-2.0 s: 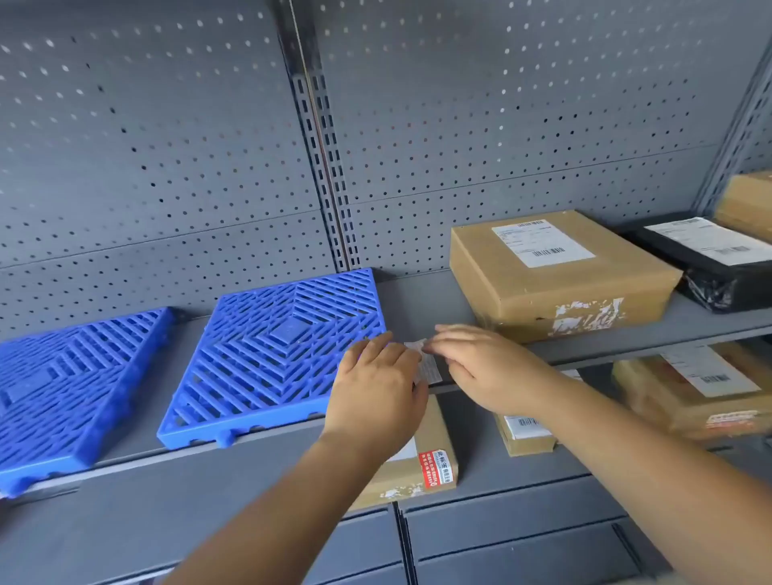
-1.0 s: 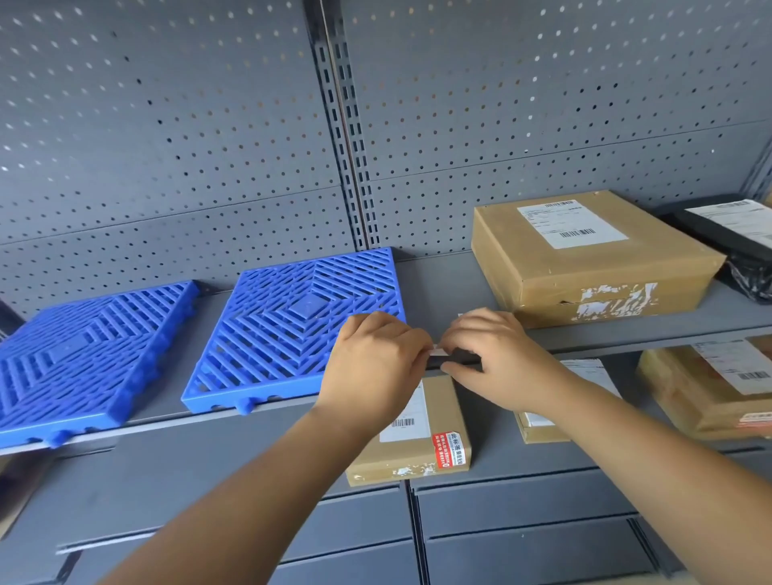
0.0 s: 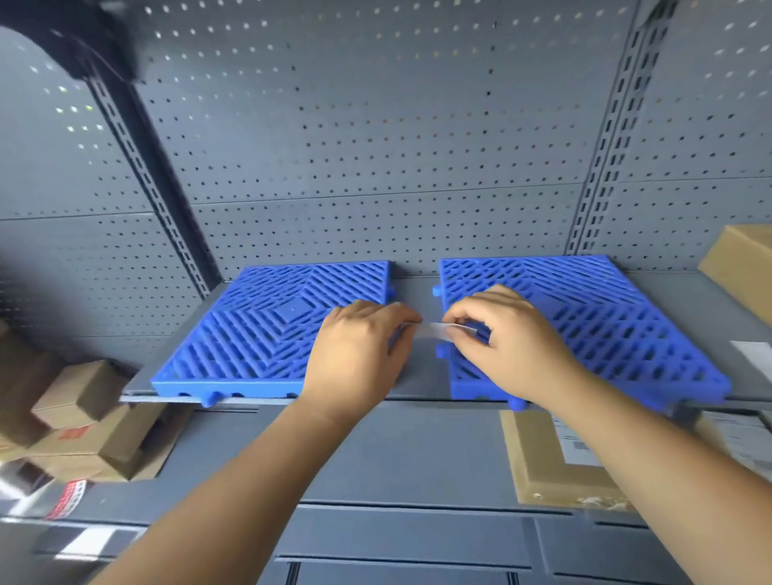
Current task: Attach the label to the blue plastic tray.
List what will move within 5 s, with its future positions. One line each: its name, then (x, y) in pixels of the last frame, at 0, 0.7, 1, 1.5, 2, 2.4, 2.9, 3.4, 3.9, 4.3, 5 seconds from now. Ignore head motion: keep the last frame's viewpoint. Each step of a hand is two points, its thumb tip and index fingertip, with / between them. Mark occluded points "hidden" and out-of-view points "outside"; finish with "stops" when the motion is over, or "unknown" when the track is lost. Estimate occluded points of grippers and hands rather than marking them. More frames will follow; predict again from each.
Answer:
small white paper label: (432, 329) (279, 340) (263, 361) (264, 368) (267, 368) (264, 368) (257, 369) stops
left hand: (408, 328)/(411, 323) (245, 342)/(251, 339) (224, 367)/(234, 366) (227, 377)/(232, 374) (227, 378)/(229, 373) (244, 375)/(243, 358) (392, 368)/(387, 342) (702, 431)/(679, 372) outside outside outside
right hand: (452, 331)/(451, 334) (297, 341)/(292, 345) (280, 369)/(272, 367) (274, 379)/(274, 381) (278, 381)/(278, 376) (318, 366)/(317, 348) (466, 371)/(466, 341) outside outside outside outside

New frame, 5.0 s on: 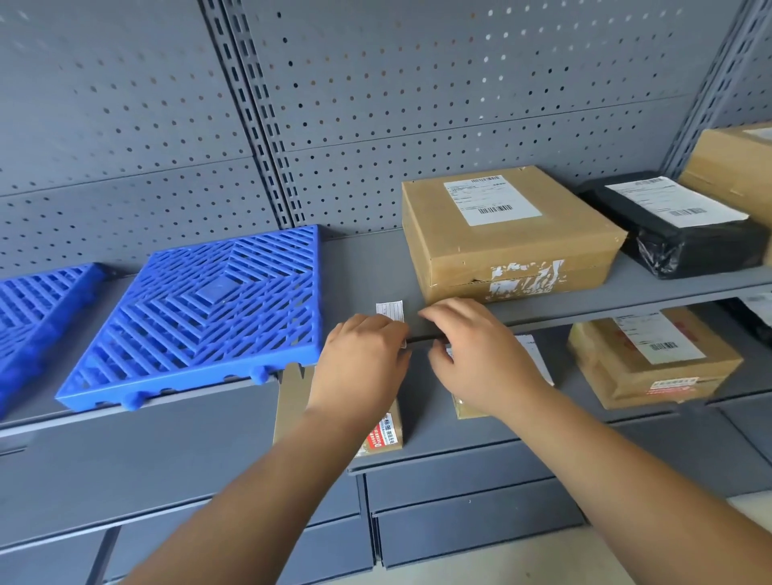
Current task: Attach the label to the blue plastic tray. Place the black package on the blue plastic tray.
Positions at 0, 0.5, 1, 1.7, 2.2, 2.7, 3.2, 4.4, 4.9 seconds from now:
small white paper label: (390, 314) (343, 308) (291, 301) (199, 345) (201, 355) (204, 356) (196, 356) hidden hidden
left hand: (399, 347)/(397, 345) (372, 328)/(376, 329) (232, 300)/(242, 301) (134, 360)/(141, 357) (145, 377)/(145, 377) (145, 376)/(147, 377) (143, 365)/(152, 349) (696, 425)/(683, 370) outside
right hand: (442, 345)/(425, 317) (394, 339)/(388, 322) (306, 302)/(303, 302) (209, 342)/(204, 343) (204, 363)/(208, 363) (207, 363)/(212, 362) (205, 359)/(216, 331) outside outside

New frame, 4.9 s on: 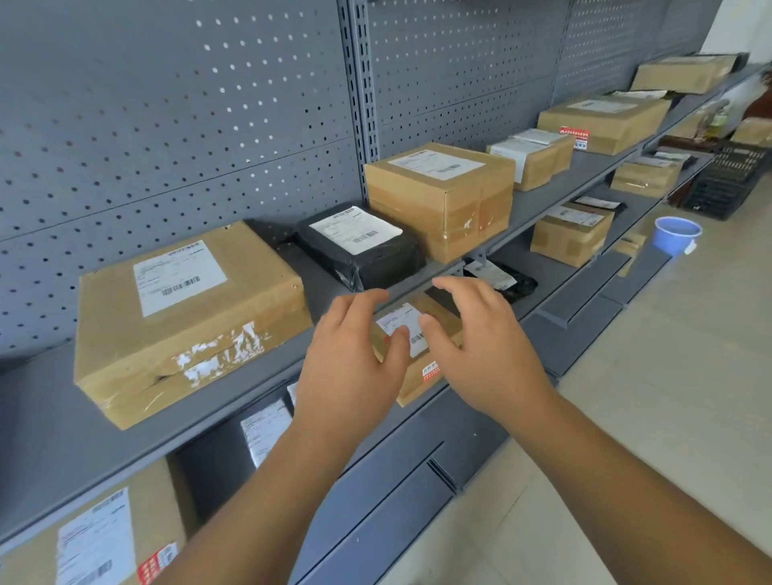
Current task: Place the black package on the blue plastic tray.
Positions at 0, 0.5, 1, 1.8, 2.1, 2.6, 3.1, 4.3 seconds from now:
boxy black package: (358, 245) (358, 245) (353, 252) (361, 236) (350, 224) (238, 269) outside hidden
left hand: (402, 326)/(389, 293) (378, 252)/(357, 226) (367, 250)/(329, 243) (384, 243)/(376, 221) (382, 236)/(361, 212) (274, 317)/(250, 272) outside unknown
right hand: (426, 316)/(433, 279) (391, 237)/(394, 214) (386, 238)/(386, 219) (411, 226)/(404, 204) (418, 211)/(401, 190) (326, 269)/(295, 233) outside unknown

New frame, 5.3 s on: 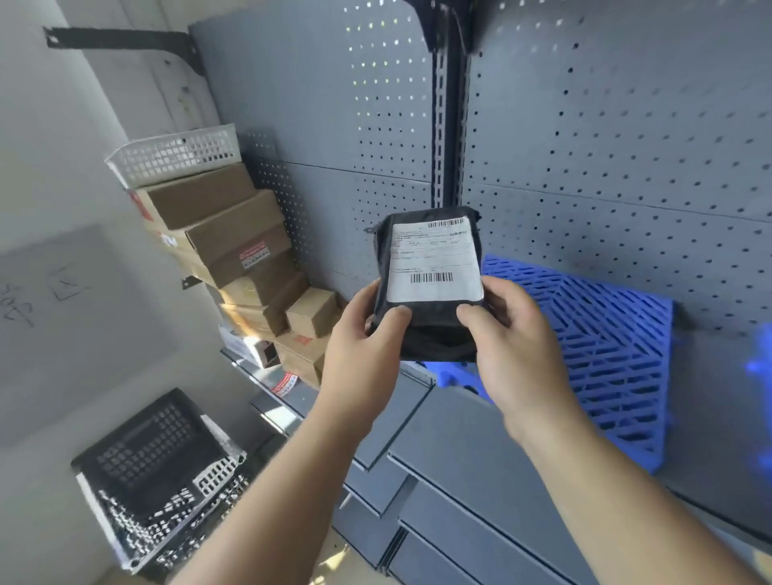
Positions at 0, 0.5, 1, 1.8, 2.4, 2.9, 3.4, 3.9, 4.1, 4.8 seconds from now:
boxy black package: (431, 280) (505, 259) (487, 269) (473, 269) (488, 280) hidden hidden hidden hidden hidden
left hand: (403, 312)/(399, 278) (472, 268)/(485, 253) (462, 276)/(476, 265) (466, 261)/(470, 232) (689, 378)/(697, 307) unknown
right hand: (464, 309)/(464, 281) (522, 280)/(537, 257) (497, 287)/(536, 269) (516, 290)/(571, 261) (763, 442)/outside unknown

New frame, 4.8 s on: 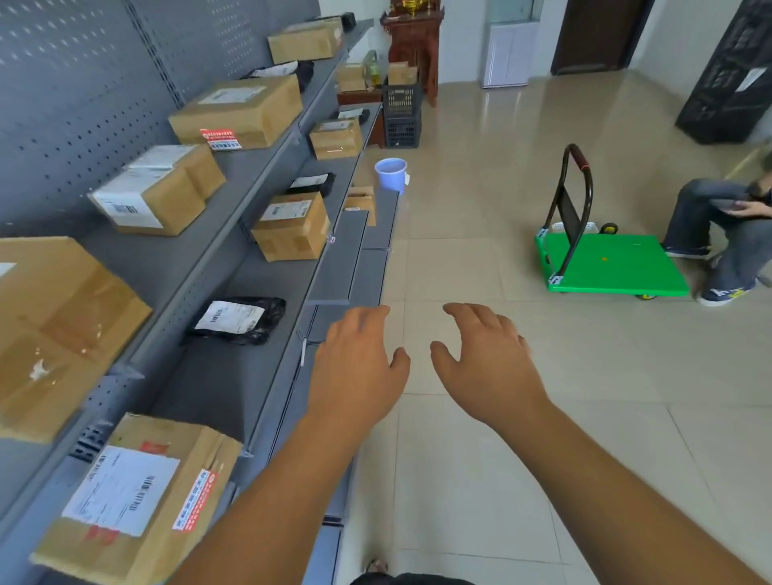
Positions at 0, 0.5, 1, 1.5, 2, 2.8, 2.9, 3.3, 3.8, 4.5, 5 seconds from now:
crinkled black package: (238, 318) (238, 318) (238, 318) (238, 318) (238, 318) (239, 318) (240, 318) (260, 314) (275, 303) (288, 329) (342, 489)
left hand: (400, 346)/(382, 308) (368, 246)/(359, 223) (335, 222)/(324, 211) (301, 247)/(280, 246) (263, 294)/(246, 301) (229, 326)/(225, 331) (231, 326)/(230, 330) (246, 322)/(250, 323) (263, 312)/(258, 321) (288, 336)/(286, 349) (366, 511)/(369, 525)
right hand: (438, 342)/(447, 306) (393, 243)/(403, 225) (356, 213)/(357, 203) (310, 226)/(302, 221) (272, 268)/(271, 266) (242, 302)/(242, 302) (240, 300)/(239, 300) (253, 297)/(247, 296) (272, 285)/(264, 279) (274, 308)/(259, 318) (296, 465)/(277, 483)

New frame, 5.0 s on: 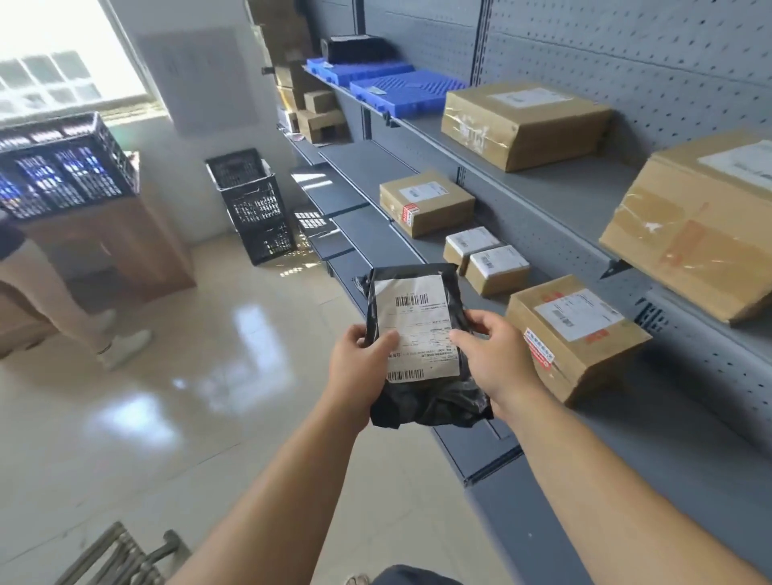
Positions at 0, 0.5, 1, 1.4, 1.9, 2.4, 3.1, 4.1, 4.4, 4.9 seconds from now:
crinkled black package: (420, 344) (272, 259) (260, 184) (239, 152) (196, 123) (216, 92) (257, 50) (334, 29) (351, 42) (356, 53)
left hand: (393, 334)/(388, 333) (244, 253)/(242, 257) (238, 179)/(236, 183) (218, 146)/(216, 152) (179, 118)/(177, 121) (202, 85)/(199, 88) (246, 44)/(244, 44) (326, 17)/(330, 25) (343, 27)/(353, 19) (348, 33)/(358, 25)
right hand: (455, 325)/(455, 312) (294, 238)/(294, 229) (278, 168)/(277, 159) (254, 140)/(253, 134) (210, 110)/(208, 105) (229, 82)/(229, 78) (264, 41)/(267, 37) (339, 26)/(344, 19) (357, 37)/(361, 32) (365, 40)/(383, 44)

